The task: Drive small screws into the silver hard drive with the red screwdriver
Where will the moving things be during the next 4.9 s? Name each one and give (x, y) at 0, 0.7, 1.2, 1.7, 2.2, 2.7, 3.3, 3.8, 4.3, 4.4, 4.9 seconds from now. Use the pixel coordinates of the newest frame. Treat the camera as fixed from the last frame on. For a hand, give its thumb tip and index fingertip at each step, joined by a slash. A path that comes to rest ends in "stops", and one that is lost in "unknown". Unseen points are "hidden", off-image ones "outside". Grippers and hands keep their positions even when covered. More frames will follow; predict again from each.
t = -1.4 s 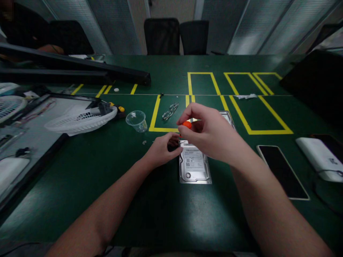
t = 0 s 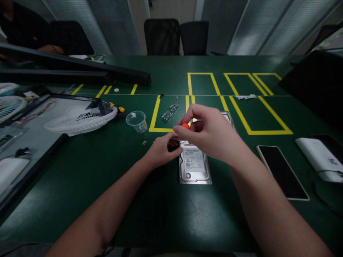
right hand: (175, 129)/(184, 129) (178, 123)/(182, 126) (178, 119)/(177, 128) (180, 126)/(183, 127) (180, 120)/(180, 122) (177, 124)/(179, 131) (182, 125)/(185, 126) (180, 117)/(175, 123) (178, 130)/(180, 131) (176, 127)/(178, 133) (179, 121)/(179, 123)

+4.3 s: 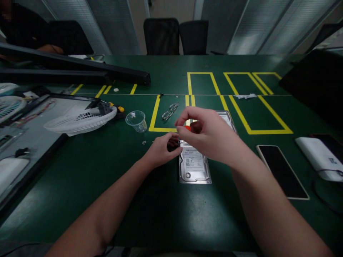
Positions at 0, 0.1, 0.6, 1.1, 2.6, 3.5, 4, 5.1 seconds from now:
right hand: (178, 130)/(179, 130) (176, 127)/(178, 133) (179, 120)/(178, 123) (175, 126)/(176, 133) (179, 125)/(183, 126) (177, 122)/(183, 125) (183, 114)/(177, 121) (178, 116)/(178, 127)

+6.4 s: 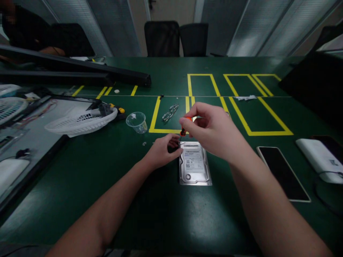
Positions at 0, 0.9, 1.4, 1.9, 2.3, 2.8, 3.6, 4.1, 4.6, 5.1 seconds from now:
right hand: (180, 121)/(186, 125) (178, 123)/(183, 125) (182, 118)/(176, 125) (181, 124)/(183, 125) (183, 120)/(174, 123) (180, 125)/(179, 129) (178, 123)/(179, 128) (179, 119)/(185, 124) (177, 117)/(178, 128) (181, 122)/(187, 123)

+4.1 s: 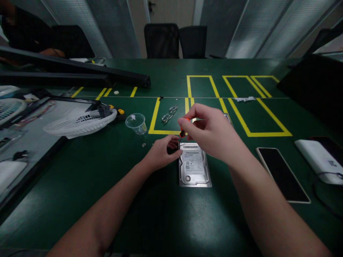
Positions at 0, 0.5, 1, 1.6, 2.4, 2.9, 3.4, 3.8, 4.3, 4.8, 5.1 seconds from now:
right hand: (178, 121)/(185, 126) (177, 119)/(177, 129) (180, 123)/(187, 124) (182, 118)/(179, 121) (184, 113)/(177, 123) (179, 126)/(179, 129) (183, 117)/(177, 123) (178, 126)/(180, 128) (182, 118)/(180, 123) (175, 125)/(178, 134) (179, 119)/(174, 122)

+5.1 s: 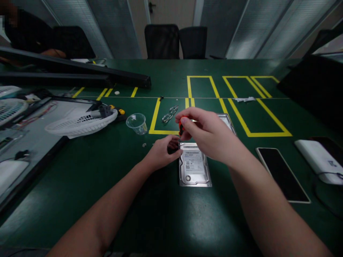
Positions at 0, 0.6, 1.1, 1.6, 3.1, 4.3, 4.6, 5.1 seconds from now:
right hand: (180, 119)/(175, 122) (176, 126)/(178, 133) (179, 121)/(184, 126) (174, 125)/(180, 137) (176, 127)/(180, 130) (177, 119)/(175, 129) (178, 122)/(183, 125) (177, 119)/(176, 129)

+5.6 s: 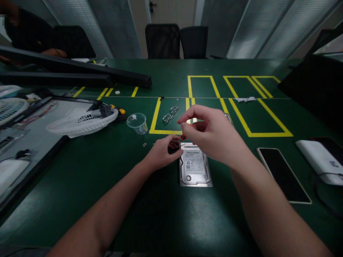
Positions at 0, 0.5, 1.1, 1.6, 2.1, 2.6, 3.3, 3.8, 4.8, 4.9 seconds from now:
right hand: (181, 126)/(179, 127) (183, 116)/(180, 121) (173, 129)/(186, 129) (182, 118)/(173, 123) (178, 129)/(174, 129) (182, 121)/(180, 125) (183, 119)/(174, 125) (179, 125)/(178, 128) (177, 123)/(174, 130) (181, 121)/(175, 126)

